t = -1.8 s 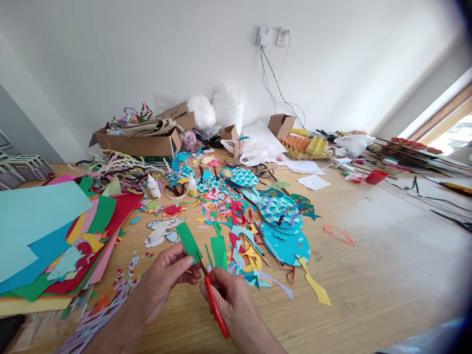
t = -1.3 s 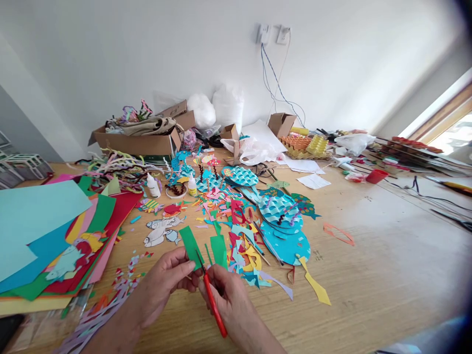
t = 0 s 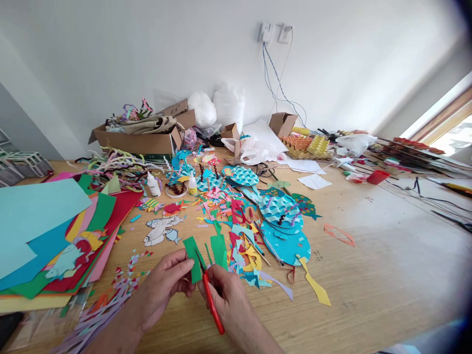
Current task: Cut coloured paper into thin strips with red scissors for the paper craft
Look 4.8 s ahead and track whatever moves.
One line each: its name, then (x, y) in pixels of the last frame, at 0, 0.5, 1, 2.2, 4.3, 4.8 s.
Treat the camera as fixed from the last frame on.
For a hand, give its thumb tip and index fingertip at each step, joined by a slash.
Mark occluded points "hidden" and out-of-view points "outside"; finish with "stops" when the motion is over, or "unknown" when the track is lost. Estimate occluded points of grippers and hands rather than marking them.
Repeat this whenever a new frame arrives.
green paper piece: (193, 258) (194, 260) (194, 266) (192, 275) hidden outside
left hand: (198, 260)/(198, 271) (197, 260)/(200, 269) (197, 259)/(199, 266) (196, 264)/(199, 270) outside outside
right hand: (200, 280)/(207, 294) (202, 281)/(210, 297) (202, 281)/(209, 298) (199, 276)/(207, 295) (188, 299)/(203, 310) (187, 304)/(202, 314)

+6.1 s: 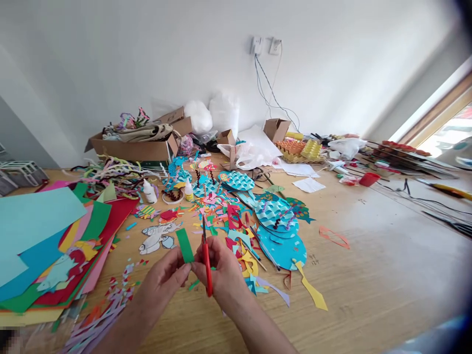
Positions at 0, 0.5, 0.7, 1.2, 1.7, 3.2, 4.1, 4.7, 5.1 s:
red scissors: (207, 263) (209, 259) (207, 272) (203, 296) (202, 297) (204, 298) (205, 303) stops
green paper piece: (185, 246) (184, 244) (173, 237) (173, 233) (176, 239) (187, 252) (189, 262) (190, 268) (189, 274)
left hand: (196, 265)/(193, 276) (193, 259)/(194, 269) (185, 254)/(185, 265) (186, 249)/(189, 256) (189, 254)/(191, 264) (193, 260)/(191, 274) (192, 258)/(188, 273) (194, 265)/(193, 278) (188, 261)/(186, 271)
right hand: (187, 266)/(201, 256) (195, 263)/(202, 252) (196, 269)/(203, 270) (196, 280)/(201, 293) (196, 279)/(200, 294) (195, 280)/(198, 297) (197, 286)/(205, 302) (199, 284)/(209, 300) (197, 288)/(205, 304)

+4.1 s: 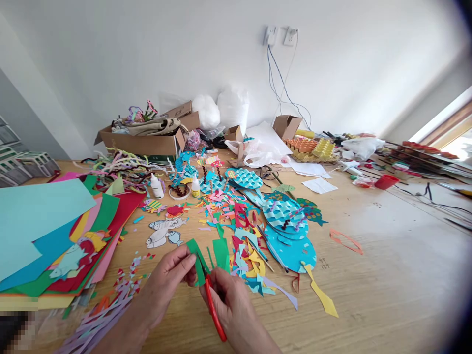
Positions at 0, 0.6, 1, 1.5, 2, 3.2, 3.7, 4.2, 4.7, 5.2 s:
red scissors: (212, 302) (211, 302) (210, 305) (209, 304) (210, 301) (219, 276) (216, 295) (208, 305) stops
green paper piece: (197, 260) (197, 266) (196, 272) (196, 278) (197, 281) (194, 257) (182, 247) (182, 244) (183, 246) (184, 247)
left hand: (199, 256)/(196, 271) (201, 263)/(201, 276) (196, 258)/(193, 269) (198, 263)/(198, 272) (198, 263)/(194, 276) (204, 271)/(196, 284) (195, 262)/(192, 271) (193, 257)/(194, 264) (196, 259)/(194, 266) (192, 256)/(192, 264)
right hand: (203, 284)/(212, 301) (206, 282)/(216, 299) (203, 286)/(212, 302) (202, 286)/(210, 303) (203, 284)/(210, 303) (200, 278)/(211, 268) (203, 286)/(212, 291) (203, 289)/(210, 304) stops

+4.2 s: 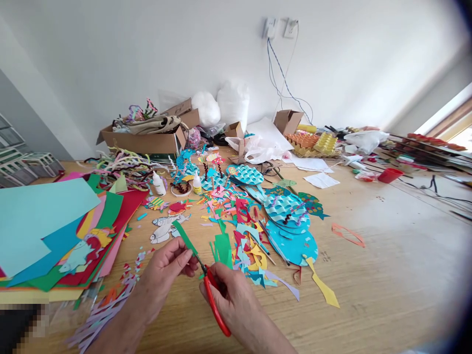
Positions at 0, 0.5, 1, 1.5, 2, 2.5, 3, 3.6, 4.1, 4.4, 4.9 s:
green paper piece: (185, 238) (186, 239) (187, 241) (191, 243) (193, 247) (192, 250) (194, 252) (195, 253) (196, 256) (197, 259) (198, 264)
left hand: (196, 251)/(197, 257) (198, 252)/(197, 259) (195, 249)/(195, 257) (198, 251)/(196, 259) (200, 252)/(198, 262) (197, 250)/(194, 261) (199, 253)/(197, 265) (198, 254)/(197, 266) (197, 252)/(195, 260) (199, 254)/(198, 265) (198, 258)/(197, 268)

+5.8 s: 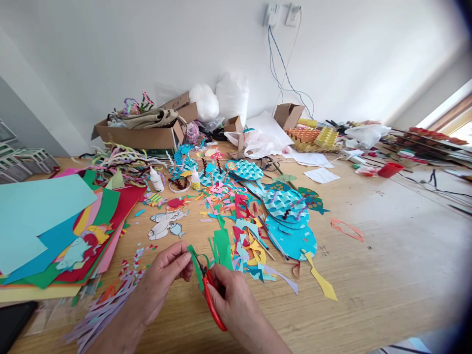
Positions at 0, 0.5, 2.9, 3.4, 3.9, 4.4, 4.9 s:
red scissors: (209, 293) (209, 294) (340, 286) stops
green paper piece: (196, 264) (197, 268) hidden (161, 268) (152, 267) (160, 270) (180, 273)
thin green paper strip: hidden hidden hidden hidden (206, 268) (201, 257) (192, 275)
left hand: (195, 255)/(196, 264) (197, 258)/(198, 265) (167, 267)/(166, 264) (168, 255)/(173, 251) (164, 259)/(168, 260) (173, 260)/(176, 263) (186, 260)/(191, 256)
right hand: (208, 283)/(212, 297) (207, 283)/(212, 298) (179, 244)/(181, 238) (194, 266)/(191, 270) (225, 259)/(222, 258) (213, 255)/(209, 259) (203, 252)/(199, 256)

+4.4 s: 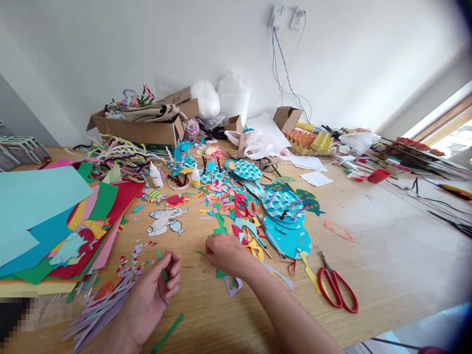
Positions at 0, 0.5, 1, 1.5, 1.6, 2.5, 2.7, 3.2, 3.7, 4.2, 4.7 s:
green paper piece: (162, 266) (181, 269) (173, 267) (172, 268) (172, 267) (170, 269) (178, 270) (163, 258) (146, 259) (171, 265) (167, 266)
thin green paper strip: (202, 254) (193, 271) hidden hidden hidden hidden hidden hidden hidden hidden hidden
thin green paper strip: (211, 242) (211, 241) (210, 240) (209, 242) (208, 241) (206, 241) (198, 252) hidden hidden hidden hidden
long green paper strip: (168, 333) (168, 333) (168, 333) (168, 333) (168, 333) (168, 333) (168, 333) (168, 333) (163, 323) (175, 258) hidden
left hand: (175, 257)/(178, 259) (187, 256)/(192, 252) (183, 257)/(186, 260) (181, 258)/(183, 259) (181, 257)/(184, 259) (179, 259)/(181, 259) (182, 258)/(189, 253) (163, 245)/(165, 243) (150, 245)/(149, 243) (168, 246)/(181, 243) (168, 245)/(174, 241)
right hand: (213, 252)/(209, 255) (205, 249)/(200, 253) (215, 246)/(213, 247) (217, 245)/(217, 247) (215, 247)/(212, 248) (215, 243)/(211, 246) (201, 249)/(199, 252) (195, 284)/(193, 284) (186, 314)/(183, 316) (188, 264)/(182, 270) (183, 281)/(182, 277)

